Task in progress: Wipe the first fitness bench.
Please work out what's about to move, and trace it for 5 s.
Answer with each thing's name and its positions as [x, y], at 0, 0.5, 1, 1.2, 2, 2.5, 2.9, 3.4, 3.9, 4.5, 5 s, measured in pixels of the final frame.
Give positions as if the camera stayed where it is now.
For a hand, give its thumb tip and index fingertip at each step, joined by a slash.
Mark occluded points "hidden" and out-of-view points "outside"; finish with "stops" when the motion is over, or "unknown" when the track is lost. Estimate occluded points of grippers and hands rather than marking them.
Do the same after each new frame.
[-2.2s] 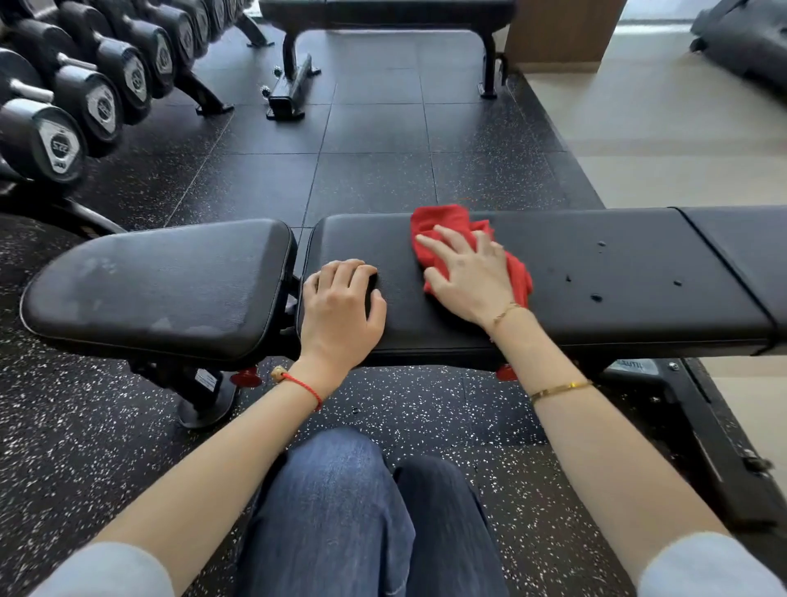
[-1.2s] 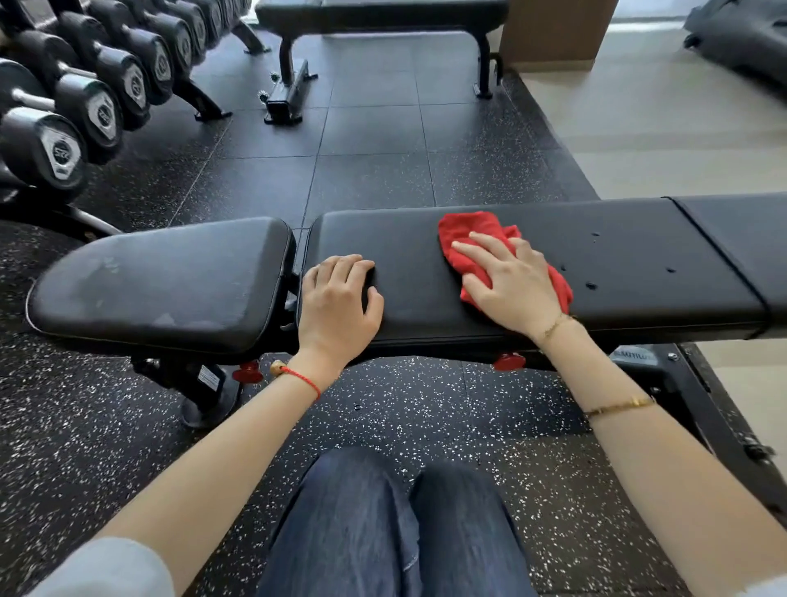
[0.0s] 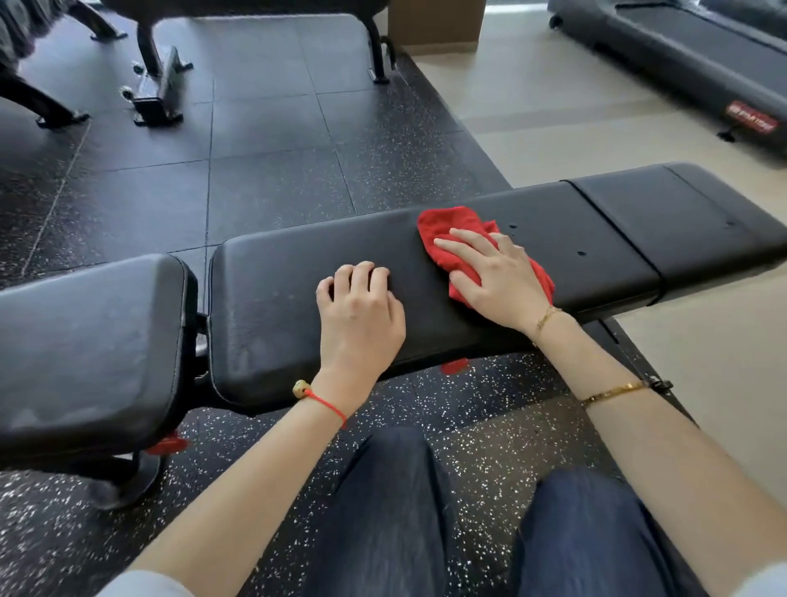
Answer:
red cleaning cloth: [482, 256] [484, 279] [474, 249] [508, 259] [516, 234] [491, 274] [492, 212] [556, 249] [556, 274] [511, 240] [550, 200]
left hand: [382, 297]/[379, 284] [379, 298]/[378, 281] [402, 300]/[389, 282] [401, 298]/[389, 279] [406, 302]/[393, 282] [402, 303]/[392, 282] [404, 302]/[395, 281] [402, 303]/[394, 283] [435, 288]/[431, 271] [447, 286]/[442, 269] [449, 285]/[440, 269]
right hand: [454, 271]/[440, 241] [464, 305]/[436, 274] [449, 273]/[426, 246] [488, 286]/[459, 259] [494, 255]/[472, 228] [479, 305]/[444, 279] [464, 227]/[446, 205] [531, 269]/[508, 241] [535, 304]/[505, 271] [486, 265]/[462, 239] [519, 207]/[508, 187]

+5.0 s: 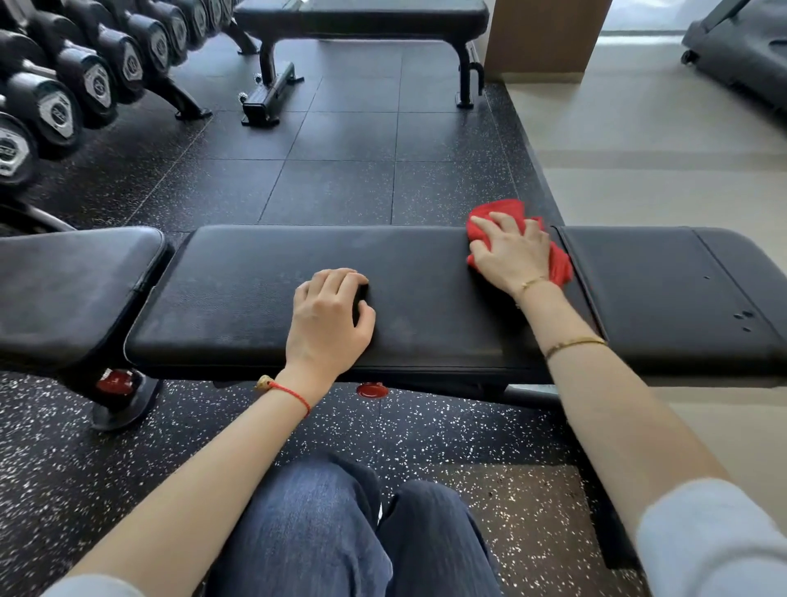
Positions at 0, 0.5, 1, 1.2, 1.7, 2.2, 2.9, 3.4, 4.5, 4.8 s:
red cleaning cloth: [516, 243] [513, 263] [441, 278] [460, 254] [402, 272] [386, 278] [406, 279] [470, 317] [483, 276] [517, 303]
left hand: [359, 304]/[360, 287] [357, 307]/[360, 288] [356, 308]/[360, 289] [335, 302]/[336, 287] [313, 299]/[318, 289] [317, 301]/[318, 291] [312, 303]/[312, 297] [314, 305]/[317, 293] [399, 317]/[396, 289] [397, 320]/[394, 289]
right hand: [477, 243]/[476, 221] [482, 272]/[473, 244] [409, 299]/[393, 267] [429, 266]/[418, 239] [378, 294]/[356, 268] [355, 301]/[336, 273] [378, 297]/[360, 269] [433, 332]/[421, 295] [443, 294]/[432, 263] [482, 313]/[470, 286]

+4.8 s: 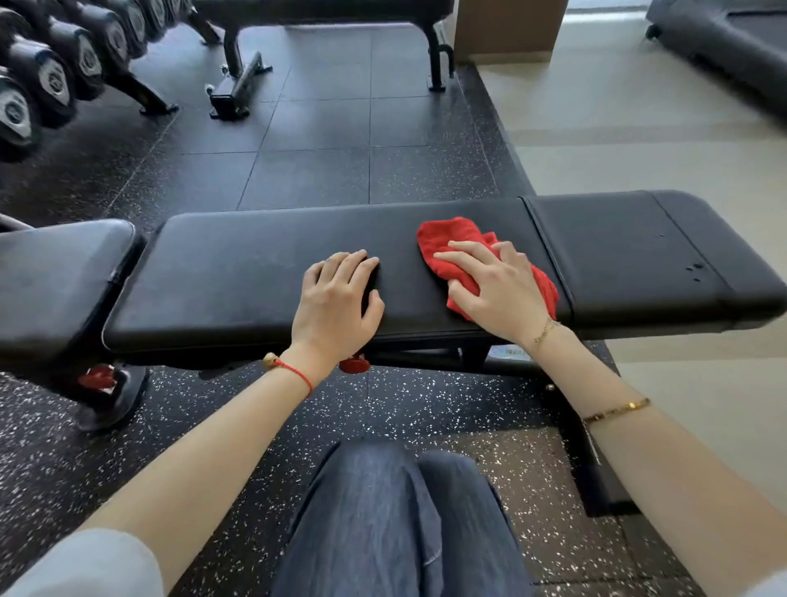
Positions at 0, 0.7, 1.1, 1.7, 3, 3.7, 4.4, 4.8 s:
red cleaning cloth: [484, 270] [583, 275] [629, 248] [632, 224] [648, 223] [675, 253] [694, 269] [721, 231]
left hand: [372, 293]/[368, 265] [460, 277]/[459, 250] [535, 277]/[524, 254] [534, 276]/[521, 257] [538, 277]/[529, 256] [549, 290]/[532, 266] stops
right hand: [453, 281]/[441, 257] [546, 280]/[538, 257] [590, 246]/[587, 221] [599, 234]/[585, 209] [615, 231]/[600, 206] [636, 265]/[619, 236] [658, 285]/[635, 254] [691, 231]/[676, 209]

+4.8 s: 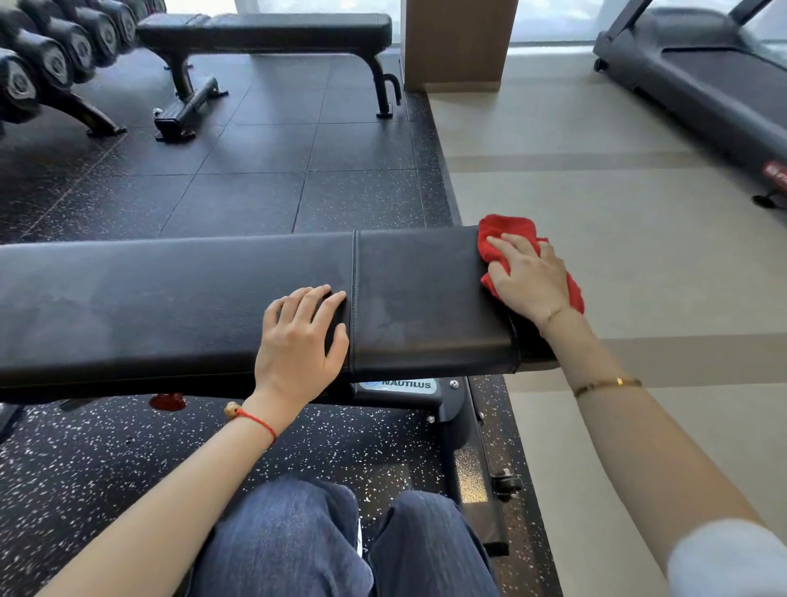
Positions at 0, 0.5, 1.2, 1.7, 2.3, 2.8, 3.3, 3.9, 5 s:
red cleaning cloth: [528, 262] [536, 299] [459, 315] [412, 326] [404, 306] [378, 266] [426, 252] [515, 272] [464, 312]
left hand: [337, 323]/[333, 297] [336, 323]/[332, 296] [337, 323]/[333, 297] [336, 325]/[327, 300] [313, 322]/[306, 298] stops
right hand: [497, 262]/[493, 239] [506, 309]/[495, 278] [433, 336]/[412, 303] [383, 352]/[362, 317] [371, 329]/[354, 298] [344, 281]/[331, 258] [390, 261]/[385, 237] [481, 270]/[478, 246] [430, 334]/[414, 300]

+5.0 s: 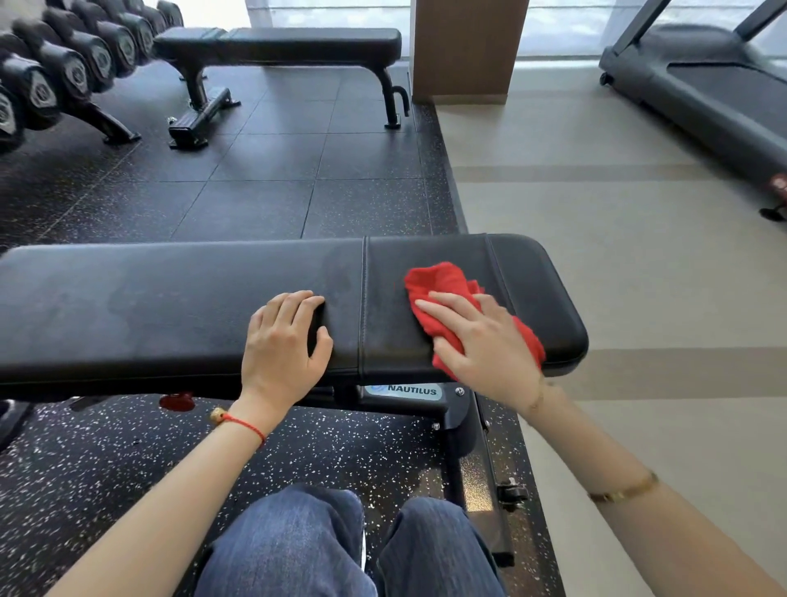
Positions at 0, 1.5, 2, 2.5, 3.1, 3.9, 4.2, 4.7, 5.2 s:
red cleaning cloth: [471, 318] [382, 291] [376, 312] [376, 292] [442, 260] [481, 267] [509, 305] [437, 277] [413, 262]
left hand: [320, 329]/[315, 305] [287, 325]/[285, 301] [286, 327]/[283, 302] [285, 327]/[282, 304] [314, 318]/[312, 294] [335, 318]/[329, 297] [335, 319]/[330, 297] [335, 319]/[330, 298] [259, 320]/[258, 302]
right hand: [438, 339]/[422, 305] [358, 306]/[340, 281] [346, 330]/[331, 302] [343, 311]/[333, 285] [405, 267]/[403, 244] [446, 269]/[442, 248] [478, 316]/[465, 286] [404, 288]/[394, 261] [379, 269]/[372, 244]

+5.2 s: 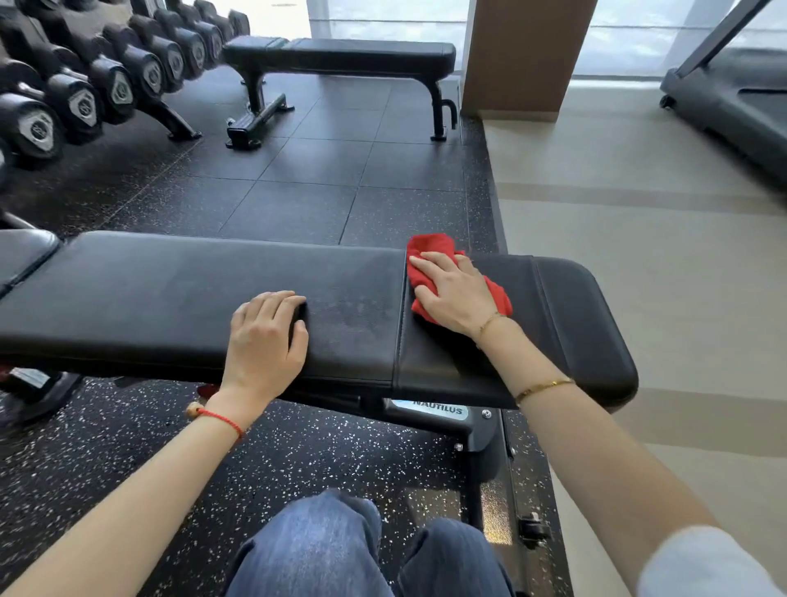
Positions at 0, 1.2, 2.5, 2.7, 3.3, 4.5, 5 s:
red cleaning cloth: [454, 279] [440, 281] [531, 312] [499, 282] [568, 332] [508, 310] [499, 303]
left hand: [299, 324]/[298, 305] [296, 325]/[296, 306] [372, 332]/[368, 311] [370, 331]/[367, 311] [373, 333]/[368, 312] [370, 328]/[366, 306] [359, 312]/[364, 294]
right hand: [419, 284]/[414, 258] [408, 285]/[403, 259] [495, 318]/[488, 288] [461, 283]/[463, 260] [533, 330]/[528, 298] [463, 332]/[471, 280] [468, 316]/[472, 283]

